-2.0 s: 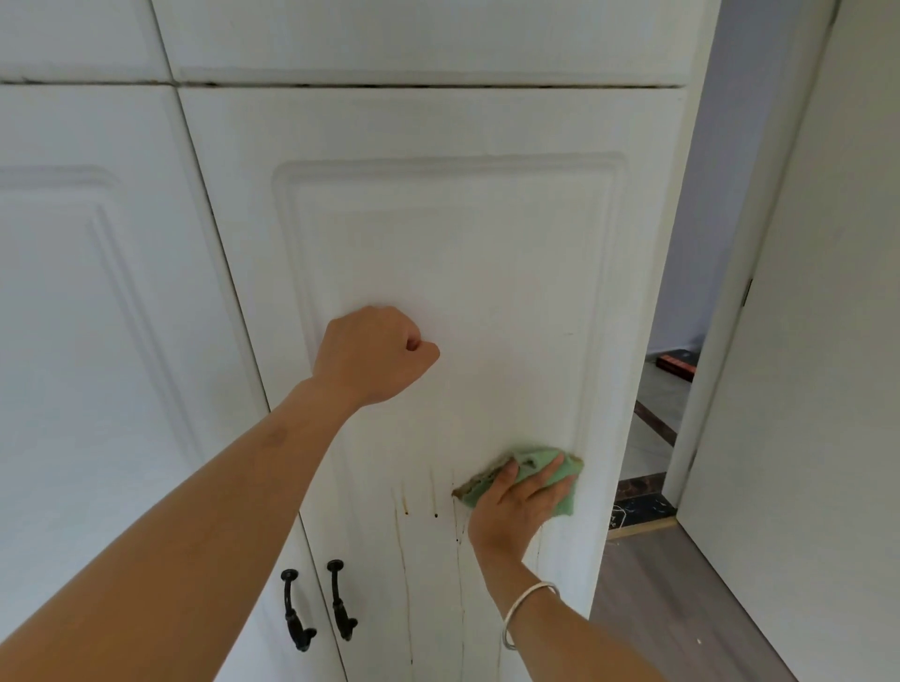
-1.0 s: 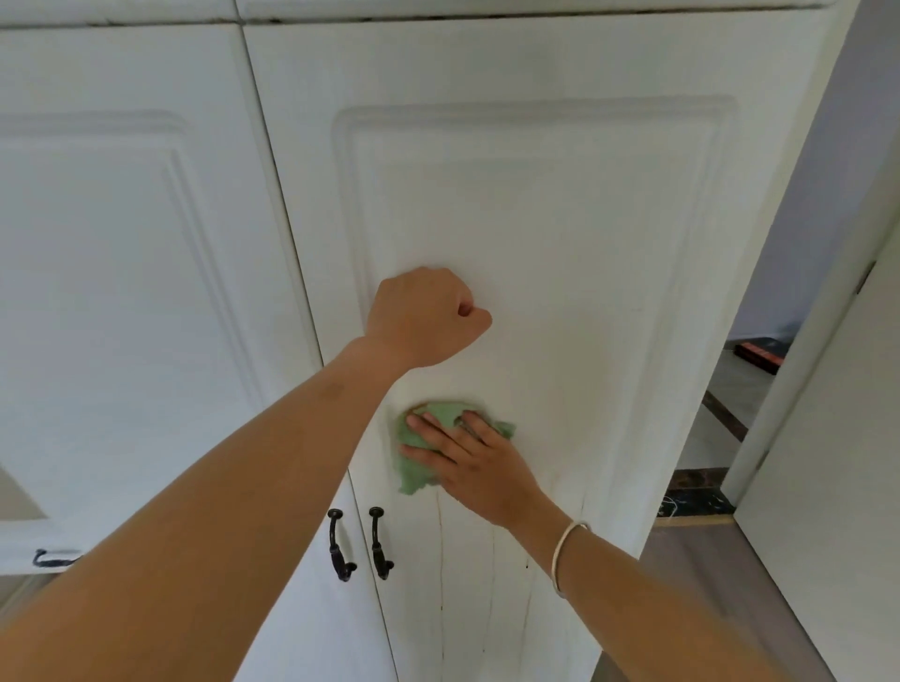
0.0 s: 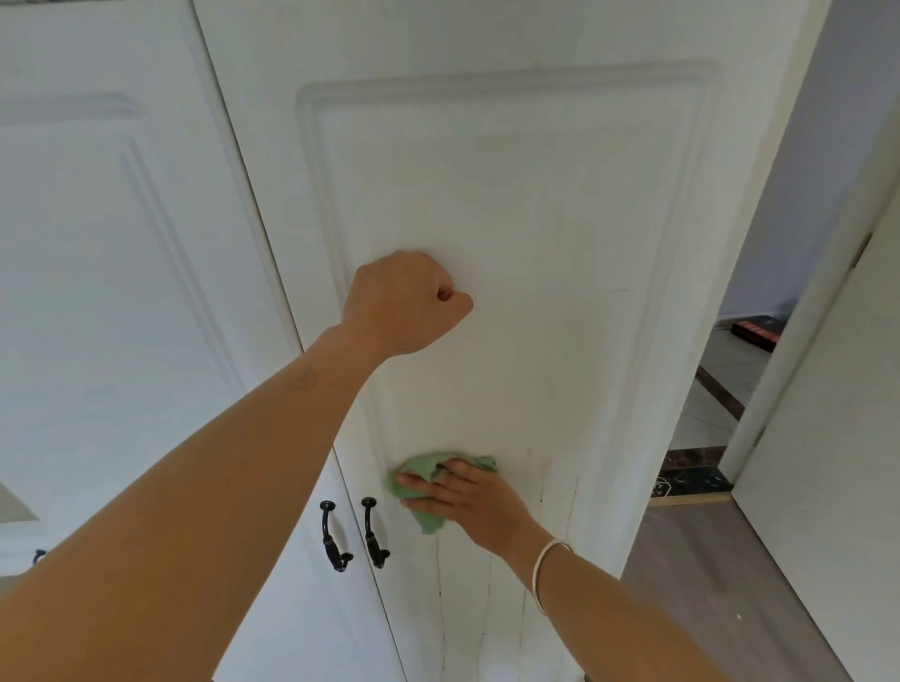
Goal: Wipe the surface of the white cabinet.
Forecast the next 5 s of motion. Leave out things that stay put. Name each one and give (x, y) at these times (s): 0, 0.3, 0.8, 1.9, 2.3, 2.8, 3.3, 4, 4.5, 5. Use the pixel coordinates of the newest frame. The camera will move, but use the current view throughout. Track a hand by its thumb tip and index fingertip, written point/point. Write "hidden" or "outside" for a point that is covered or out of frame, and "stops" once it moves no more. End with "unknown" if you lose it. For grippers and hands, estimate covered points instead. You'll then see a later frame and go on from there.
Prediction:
green cleaning cloth: (436, 485) (526, 463) (515, 335) (555, 486) (564, 440) (546, 483) (545, 478) (496, 503) (492, 537) (499, 493)
left hand: (451, 292)/(419, 304) (453, 289)/(424, 305) (455, 292)/(421, 308) (452, 292)/(420, 305) (451, 293)/(419, 307) (452, 294)/(421, 310) (460, 330)/(438, 361) (454, 444)/(459, 446) (436, 455)/(448, 447) (466, 481)/(493, 457)
right hand: (465, 494)/(416, 490) (529, 484)/(491, 454) (478, 350)/(504, 300) (542, 465)/(568, 470) (558, 419)/(596, 421) (548, 465)/(575, 468) (571, 441)/(528, 455) (545, 444)/(494, 465) (546, 525)/(538, 543) (622, 369)/(521, 421)

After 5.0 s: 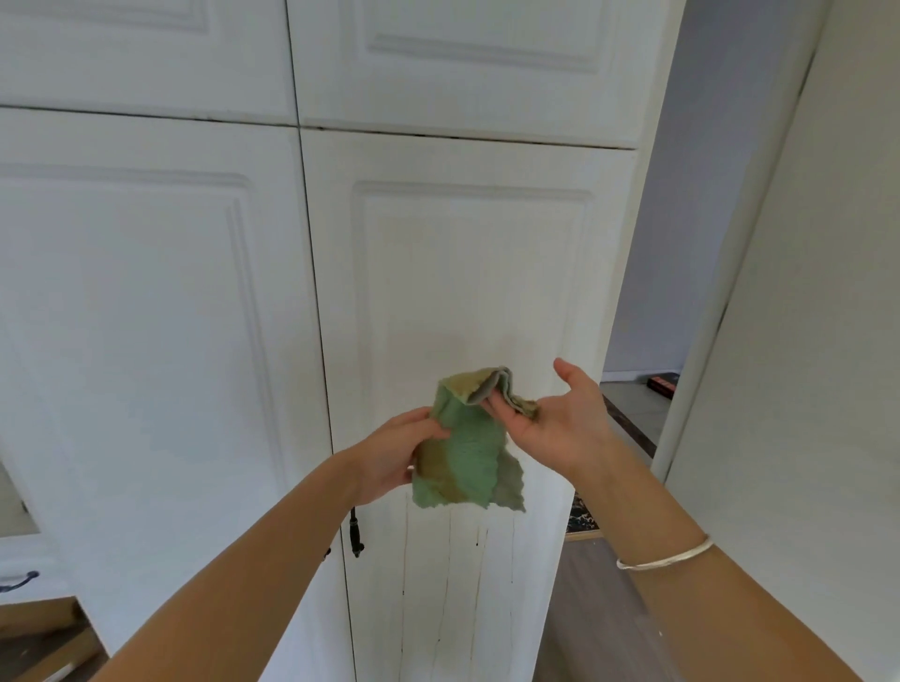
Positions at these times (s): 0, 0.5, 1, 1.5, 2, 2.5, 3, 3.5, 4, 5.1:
green cleaning cloth: (471, 439) (443, 464) (437, 457) (456, 434) (454, 448) (457, 439) (489, 270) (473, 319) (473, 235) (436, 410)
left hand: (450, 431)/(466, 419) (442, 406)/(454, 421) (439, 407)/(442, 413) (447, 387)/(465, 405) (470, 422)/(462, 415) (445, 376)/(456, 396) (422, 361)/(418, 379) (421, 356)/(417, 380) (420, 357)/(414, 381) (396, 426)/(375, 438)
right hand: (544, 354)/(485, 394) (498, 444)/(494, 446) (472, 430)/(475, 445) (473, 393)/(452, 403) (482, 430)/(459, 414) (466, 417)/(451, 424) (461, 298)/(471, 259) (454, 334)/(460, 296) (452, 249)/(463, 208) (418, 421)/(412, 391)

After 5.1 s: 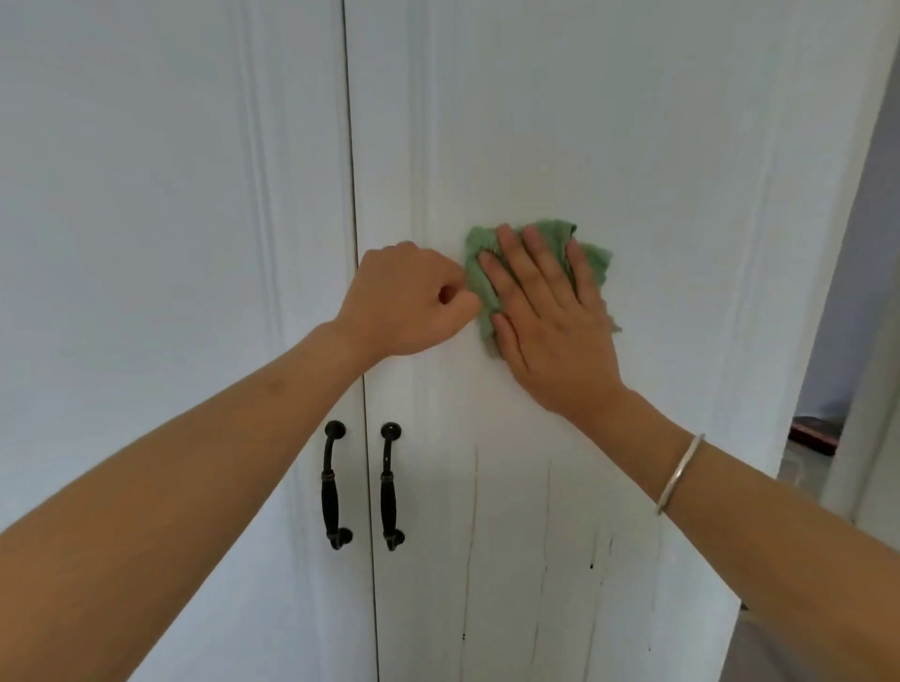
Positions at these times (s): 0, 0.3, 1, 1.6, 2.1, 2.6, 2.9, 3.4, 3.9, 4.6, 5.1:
green cleaning cloth: (536, 281) (499, 538) (590, 465) (553, 602) (611, 626) (463, 626) (500, 575) (465, 676) (563, 623) (634, 656) (626, 678)
left hand: (467, 289)/(429, 309) (517, 391)/(480, 410) (520, 437)/(492, 456) (497, 511)/(469, 543) (470, 548)/(449, 572) (454, 554)/(435, 586) (442, 570)/(418, 590) (449, 585)/(429, 611) (477, 605)/(458, 634) (521, 638)/(499, 660) (509, 637)/(489, 662)
right hand: (502, 303)/(494, 245) (491, 561)/(454, 531) (570, 486)/(556, 443) (540, 618)/(521, 583) (580, 629)/(603, 588) (437, 643)/(425, 606) (479, 592)/(464, 555) outside/(429, 671) (531, 628)/(545, 590) (606, 658)/(635, 624) (597, 679)/(633, 645)

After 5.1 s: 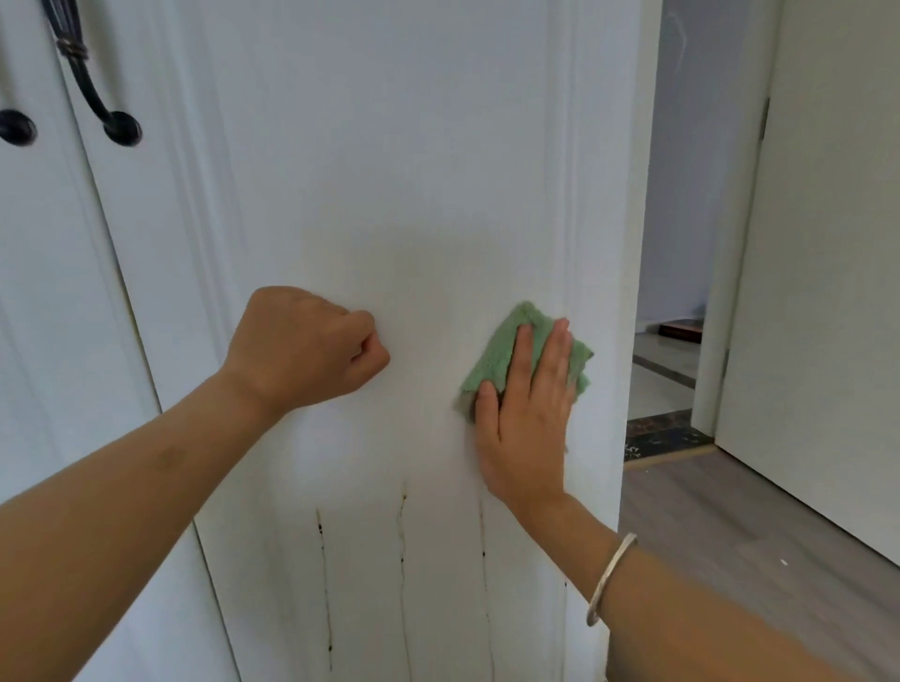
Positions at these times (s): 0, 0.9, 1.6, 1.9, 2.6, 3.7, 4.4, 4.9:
green cleaning cloth: (526, 363) (375, 462) (395, 508) (432, 525) (531, 533) (550, 598) (495, 675) (483, 619)
left hand: (358, 317)/(330, 349) (299, 423)/(256, 446) (304, 478)/(265, 505) (336, 487)/(294, 513) (414, 457)/(383, 480) (439, 528)/(407, 559) (438, 531)/(407, 558) (344, 512)/(302, 542)
right hand: (491, 377)/(529, 321) (343, 489)/(326, 433) (364, 540)/(347, 491) (412, 548)/(399, 498) (502, 536)/(554, 497) (541, 583)/(589, 586) (495, 652)/(516, 668) (457, 613)/(514, 595)

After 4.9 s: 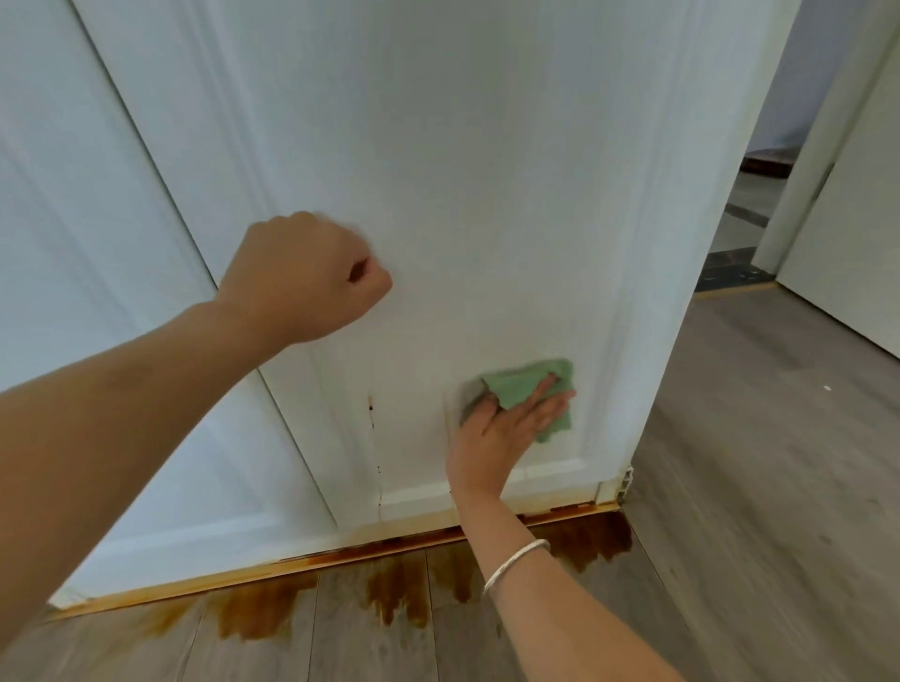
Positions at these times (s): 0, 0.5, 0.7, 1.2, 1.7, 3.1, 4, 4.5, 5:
green cleaning cloth: (523, 398) (498, 480) (416, 462) (406, 448) (406, 504) (337, 517) (480, 516) (294, 557) (386, 566)
left hand: (375, 259)/(329, 283) (375, 259)/(337, 298) (377, 260)/(331, 290) (351, 289)/(314, 308) (352, 288)/(311, 302) (357, 402)/(323, 423) (362, 419)/(326, 439) (348, 426)/(319, 439) (350, 426)/(318, 442)
right hand: (497, 391)/(557, 379) (483, 476)/(522, 493) (409, 439)/(411, 449) (406, 486)/(367, 441) (403, 538)/(356, 516) (324, 510)/(328, 505) (431, 525)/(442, 515) (296, 557)/(294, 541) (395, 568)/(375, 569)

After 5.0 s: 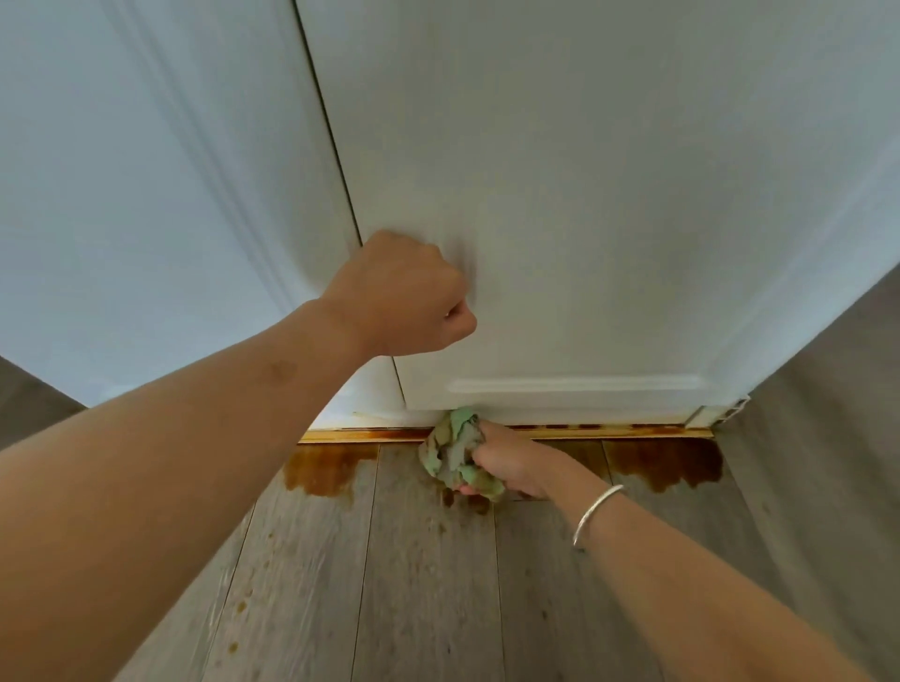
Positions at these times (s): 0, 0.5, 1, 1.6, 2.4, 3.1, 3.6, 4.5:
green cleaning cloth: (458, 454) (600, 451) (517, 428) (325, 432) (304, 493) (288, 456) (262, 448) (301, 431)
left hand: (453, 295)/(413, 310) (479, 270)/(436, 291) (399, 268)/(354, 288) (329, 258)/(276, 266) (309, 270)/(265, 285) (267, 410)/(300, 447) (251, 444)/(247, 449) (296, 429)/(277, 427)
right hand: (469, 459)/(446, 456) (630, 419)/(600, 431) (530, 417)/(529, 406) (333, 418)/(347, 410) (316, 455)/(295, 468) (260, 454)/(292, 420) (280, 458)/(292, 426) (361, 400)/(340, 410)

